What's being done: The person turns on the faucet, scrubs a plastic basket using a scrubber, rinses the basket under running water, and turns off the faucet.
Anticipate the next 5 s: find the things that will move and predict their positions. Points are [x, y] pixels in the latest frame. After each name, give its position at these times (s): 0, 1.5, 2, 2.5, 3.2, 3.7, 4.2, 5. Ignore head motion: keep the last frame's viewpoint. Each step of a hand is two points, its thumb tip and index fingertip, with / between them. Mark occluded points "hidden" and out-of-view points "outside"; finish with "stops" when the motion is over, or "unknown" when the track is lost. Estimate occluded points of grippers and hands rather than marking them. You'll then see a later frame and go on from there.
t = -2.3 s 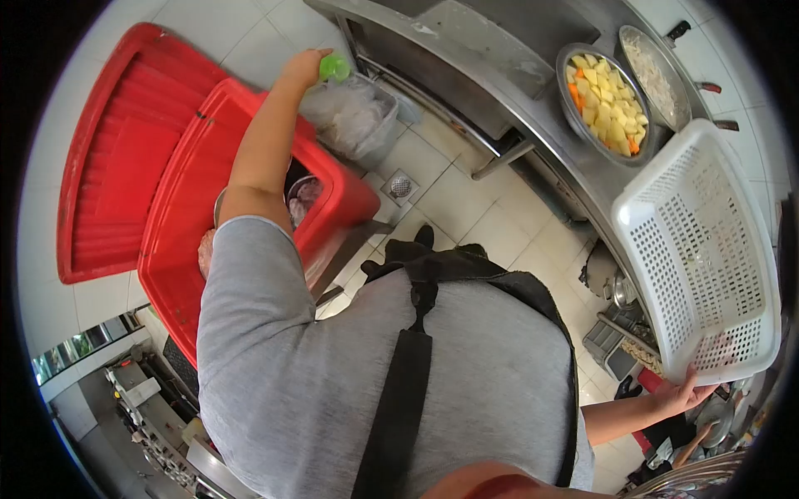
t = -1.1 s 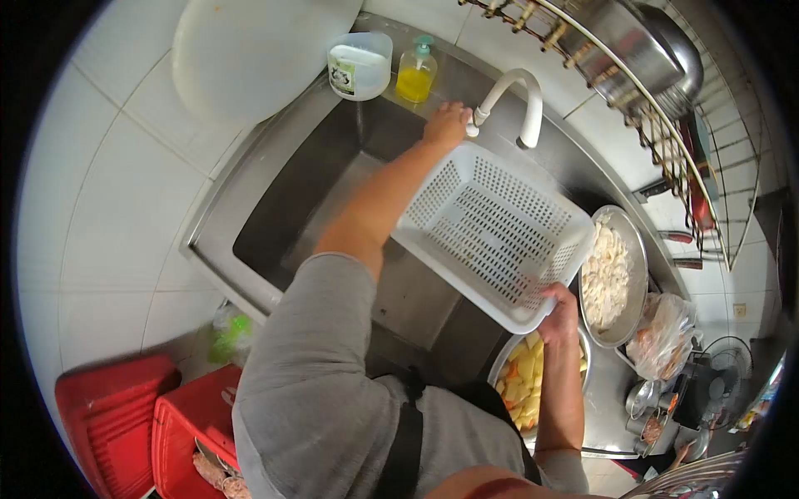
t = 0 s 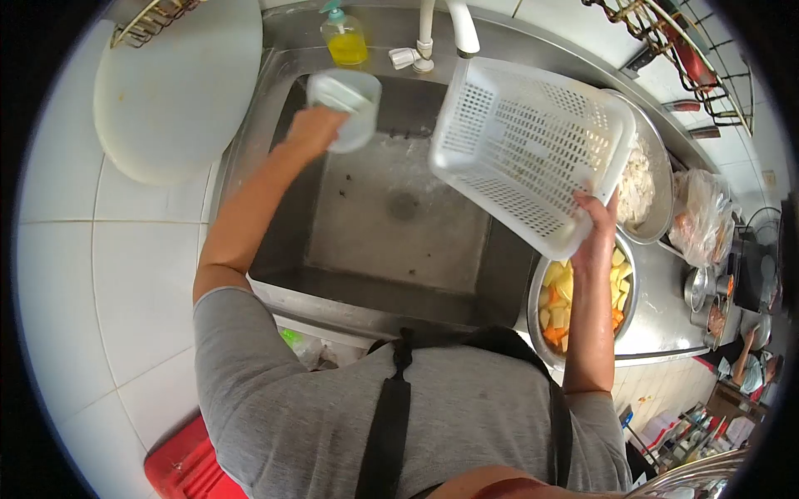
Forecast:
white perforated plastic basket: [534, 152] [534, 159] [414, 166] [399, 171] [396, 149] [389, 162] [446, 149] [431, 140]
white plastic tub: [345, 109] [436, 142] [372, 170] [277, 71] [266, 72] stops
blue and silver scrubbing sponge: hidden hidden hidden hidden [264, 55] [370, 130] [429, 131] [484, 145]
white scrub brush with handle: [342, 95] [433, 125] [388, 144] [274, 50] [261, 58] [252, 64] stops
left hand: [335, 128]/[342, 121] [414, 163]/[416, 157] [338, 166]/[347, 167] [261, 83]/[263, 76] [250, 73]/[251, 65] [354, 116]/[352, 110] [448, 150]/[446, 133] [475, 172]/[467, 138]
right hand: [584, 195]/[594, 165] [556, 186]/[599, 163] [426, 145]/[423, 137] [426, 162]/[443, 136] [446, 164]/[456, 141] [433, 162]/[449, 146] [485, 170]/[512, 128] [480, 168]/[508, 120]

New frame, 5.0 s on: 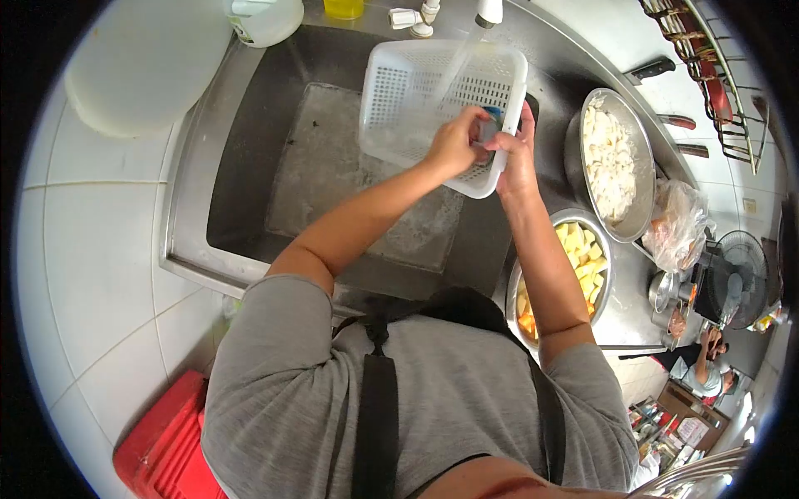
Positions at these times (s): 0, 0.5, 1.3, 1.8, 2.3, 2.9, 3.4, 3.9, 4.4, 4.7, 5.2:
white perforated plastic basket: [439, 110] [412, 130] [426, 142] [381, 162] [372, 133] [359, 92] [298, 137] [302, 149] [315, 119] [308, 146] [325, 149]
blue and silver scrubbing sponge: [488, 124] [442, 109] [451, 189] [366, 213] [378, 197] [397, 172] [379, 181] [377, 197] [384, 183] [356, 180] [352, 194]
left hand: [474, 149]/[471, 113] [432, 108]/[440, 93] [449, 186]/[447, 193] [373, 222]/[372, 208] [344, 184]/[336, 169] [387, 177]/[395, 158] [381, 192]/[380, 175] [391, 223]/[378, 188] [381, 187]/[368, 172] [361, 182]/[354, 174] [348, 214]/[352, 185]
right hand: [489, 146]/[521, 103] [470, 164]/[486, 117] [486, 164]/[502, 119] [442, 142]/[430, 128] [261, 117]/[292, 53] [384, 154]/[428, 103] [359, 175]/[375, 114] [365, 173]/[371, 116] [372, 162]/[394, 119] [370, 172]/[384, 128] [397, 160]/[392, 128]

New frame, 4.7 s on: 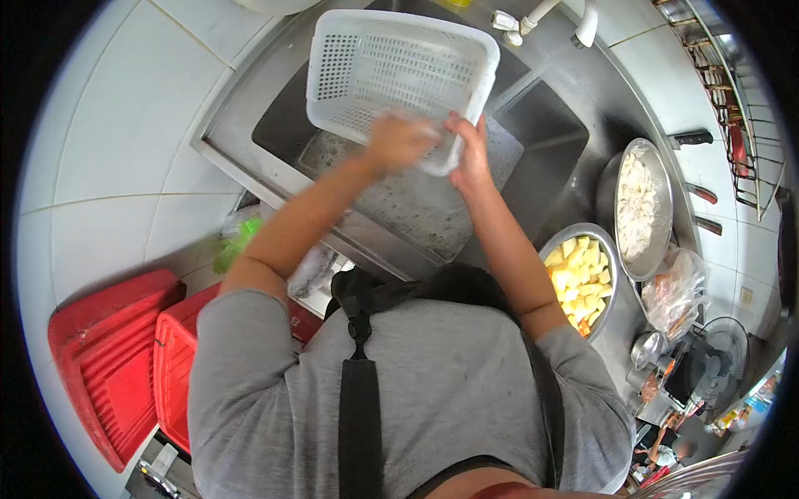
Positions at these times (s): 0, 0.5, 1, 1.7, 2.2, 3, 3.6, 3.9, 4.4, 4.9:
white perforated plastic basket: [399, 85] [416, 92] [422, 69] [409, 70] [420, 118] [422, 134] [435, 116] [427, 134] [451, 126] [454, 121]
blue and silver scrubbing sponge: [424, 135] [416, 145] [434, 147] [441, 130] [358, 150] [477, 90] [362, 46] [476, 75] [406, 60] [404, 61]
left hand: [430, 136]/[423, 130] [406, 162]/[420, 137] [430, 144]/[428, 120] [449, 150]/[443, 120] [347, 161]/[366, 145] [474, 90]/[478, 70] [372, 63]/[369, 51] [469, 73]/[468, 58] [415, 66]/[413, 47] [414, 74]/[412, 53]
right hand: [450, 124]/[467, 99] [479, 122]/[477, 100] [453, 113]/[468, 101] [441, 112]/[469, 99] [501, 108]/[504, 81] [484, 112]/[486, 89] [525, 143]/[523, 125] [482, 88]/[483, 83] [507, 118]/[509, 112] [526, 120]/[526, 98]

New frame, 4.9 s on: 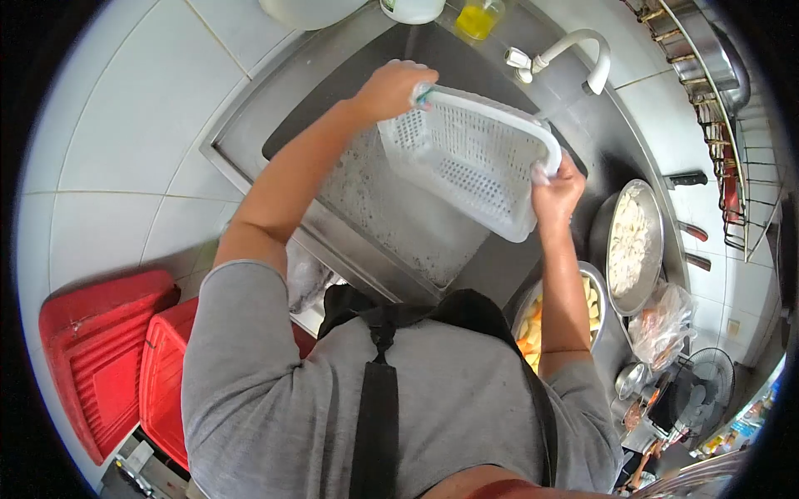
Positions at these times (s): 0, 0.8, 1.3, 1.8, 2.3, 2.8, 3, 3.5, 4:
white perforated plastic basket: [464, 160] [459, 168] [445, 175] [485, 137] [508, 139] [500, 150] [497, 143] [481, 137] [475, 143]
blue and silver scrubbing sponge: [422, 94] [530, 118] [490, 110] [525, 171] [553, 152] [461, 118] [428, 110] [482, 122] [476, 137]
left hand: [430, 108]/[430, 86] [500, 124]/[513, 95] [479, 128]/[486, 99] [527, 173]/[527, 156] [555, 156]/[561, 145] [479, 88]/[481, 89] [427, 97]/[420, 97] [466, 113]/[458, 104] [471, 130]/[465, 120]
right hand: [533, 164]/[535, 143] [515, 138]/[514, 125] [515, 147]/[512, 134] [529, 121]/[518, 118] [546, 147]/[542, 138] [551, 159]/[546, 149] [555, 156]/[548, 143] [536, 148]/[530, 133] [528, 152]/[524, 138]

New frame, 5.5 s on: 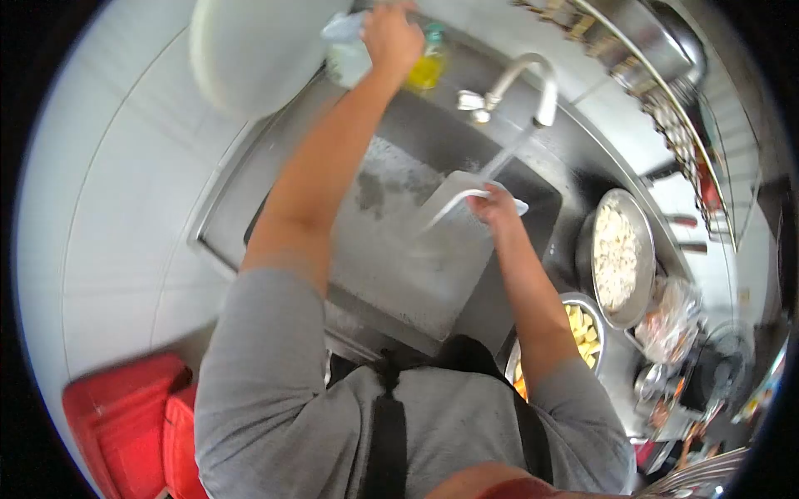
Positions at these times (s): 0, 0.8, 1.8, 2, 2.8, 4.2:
white perforated plastic basket: [459, 218] [484, 212] [502, 210] [488, 208] [507, 225] [493, 206]
left hand: [409, 19]/[408, 11] [507, 166]/[508, 168] [497, 175]/[500, 165] [490, 173]/[493, 169] [509, 163]/[525, 158] [488, 164]/[496, 154]
right hand: [486, 185]/[477, 184] [485, 171]/[477, 164] [513, 161]/[500, 160] [519, 151]/[546, 156] [520, 186]/[526, 175] [530, 178]/[527, 161]

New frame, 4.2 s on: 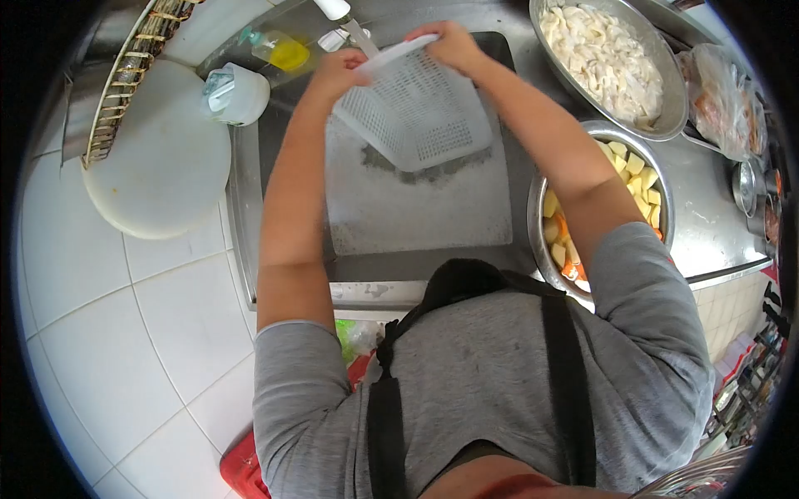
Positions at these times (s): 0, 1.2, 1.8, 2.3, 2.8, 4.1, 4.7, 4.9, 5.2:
white perforated plastic basket: [415, 106] [383, 122] [346, 156] [319, 159] [312, 152] [293, 181] [295, 188] [295, 184] [298, 181]
white faucet handle: [331, 41] [331, 41] [319, 61] [290, 60] hidden hidden hidden hidden hidden
white scrub brush with handle: hidden hidden hidden [232, 87] hidden [344, 139] [314, 136] [323, 132] [318, 131]
left hand: [368, 81]/[371, 66] [382, 37]/[387, 30] [340, 59]/[348, 51] [237, 90]/[232, 81] [183, 142]/[170, 144] [340, 140]/[337, 136] [325, 135]/[321, 133] stops
right hand: [424, 52]/[408, 40] [440, 73]/[422, 78] [374, 110]/[378, 97] [357, 90]/[359, 96] [355, 89]/[348, 92] [312, 107]/[310, 101] [304, 108]/[298, 105] [307, 105]/[302, 102] [314, 97]/[309, 95]

